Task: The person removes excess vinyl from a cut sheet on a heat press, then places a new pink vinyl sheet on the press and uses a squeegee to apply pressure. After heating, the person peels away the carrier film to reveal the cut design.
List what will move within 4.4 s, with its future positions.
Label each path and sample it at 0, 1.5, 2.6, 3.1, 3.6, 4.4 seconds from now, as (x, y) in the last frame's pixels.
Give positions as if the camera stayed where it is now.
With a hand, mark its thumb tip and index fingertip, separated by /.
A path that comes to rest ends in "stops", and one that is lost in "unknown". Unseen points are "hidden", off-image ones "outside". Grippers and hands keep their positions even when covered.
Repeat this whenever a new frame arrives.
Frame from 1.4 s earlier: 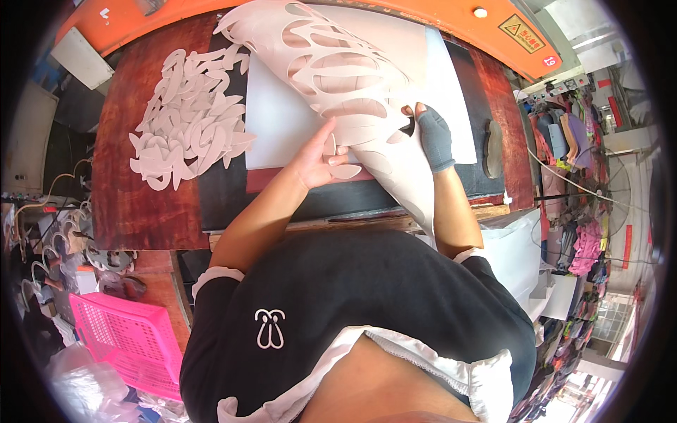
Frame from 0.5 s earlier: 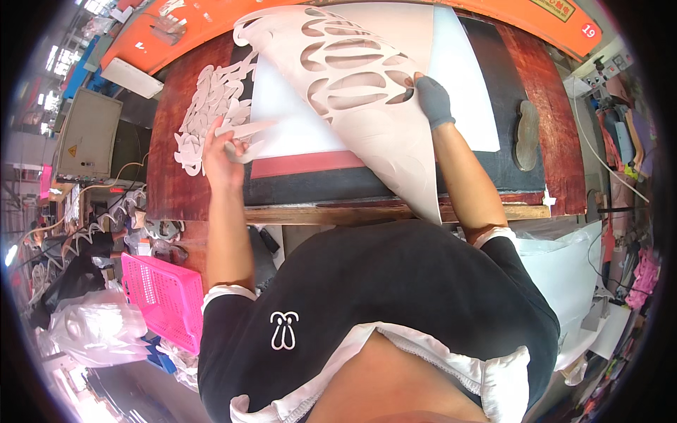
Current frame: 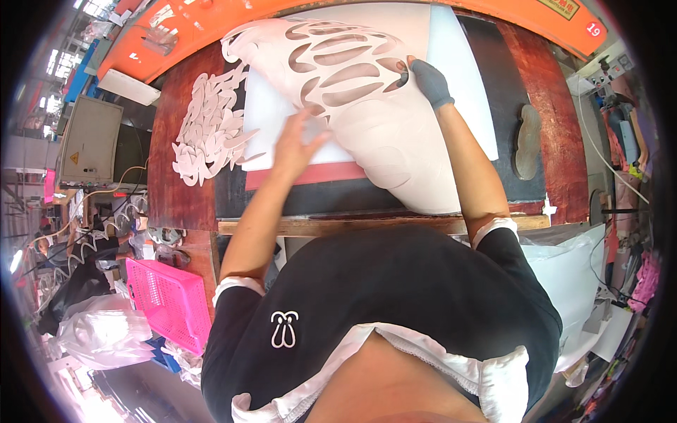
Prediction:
large pink die-cut sheet: (354, 76) (364, 80) (344, 86) (358, 88) (346, 86) (347, 93)
second bunch of pink crescent cutouts: hidden hidden (387, 146) (330, 159) (343, 160) (349, 189)
left hand: (315, 133)/(302, 113) (256, 144)/(247, 129) (396, 158)/(387, 122) (343, 146)/(323, 129) (366, 148)/(370, 120) (340, 144)/(333, 169)
right hand: (407, 60)/(400, 65) (428, 81)/(423, 83) (403, 136)/(390, 138) (426, 111)/(416, 118) (409, 119)/(402, 132) (416, 118)/(397, 120)

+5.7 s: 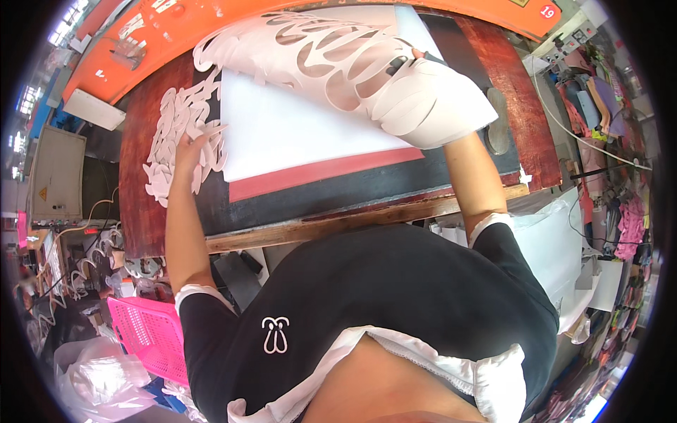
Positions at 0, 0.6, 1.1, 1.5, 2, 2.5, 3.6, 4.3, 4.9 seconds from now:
large pink die-cut sheet: (338, 61) (324, 71) (336, 72) (339, 73) (328, 82) (328, 81) (343, 63) (338, 58) (374, 36)
third bunch of pink crescent cutouts: hidden hidden (424, 141) (362, 164) (364, 170) (379, 168) (211, 143) (212, 134) hidden
left hand: (207, 135)/(206, 133) (409, 134)/(412, 96) (395, 151)/(394, 148) (361, 147)/(368, 145) (360, 142)/(371, 158) (373, 149)/(380, 152) (198, 145)/(182, 143) (358, 145)/(355, 154) (244, 151)/(228, 137)
right hand: (420, 54)/(401, 57) (384, 131)/(374, 116) (405, 85)/(388, 92) (392, 100)/(379, 94) (404, 109)/(393, 111) (398, 111)/(389, 113) (413, 75)/(405, 75) (415, 82)/(409, 81) (453, 13)/(444, 8)

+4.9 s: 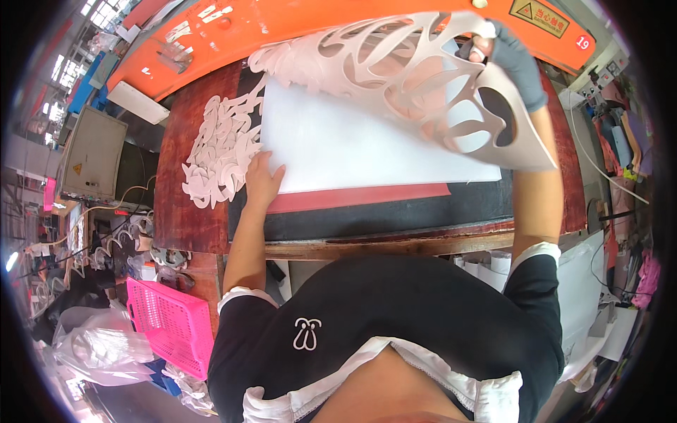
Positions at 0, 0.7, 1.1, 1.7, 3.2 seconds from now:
large pink die-cut sheet: (407, 74) (366, 165) (361, 162) (367, 149) (364, 164)
left hand: (280, 167)/(266, 152) (247, 159)/(261, 154) (255, 146)/(262, 147) (289, 134)/(281, 128) (260, 185)/(262, 190)
right hand: (484, 53)/(476, 46) (430, 267)/(427, 261) (427, 251)/(422, 244) (402, 188)/(398, 187) (365, 211)/(355, 186)

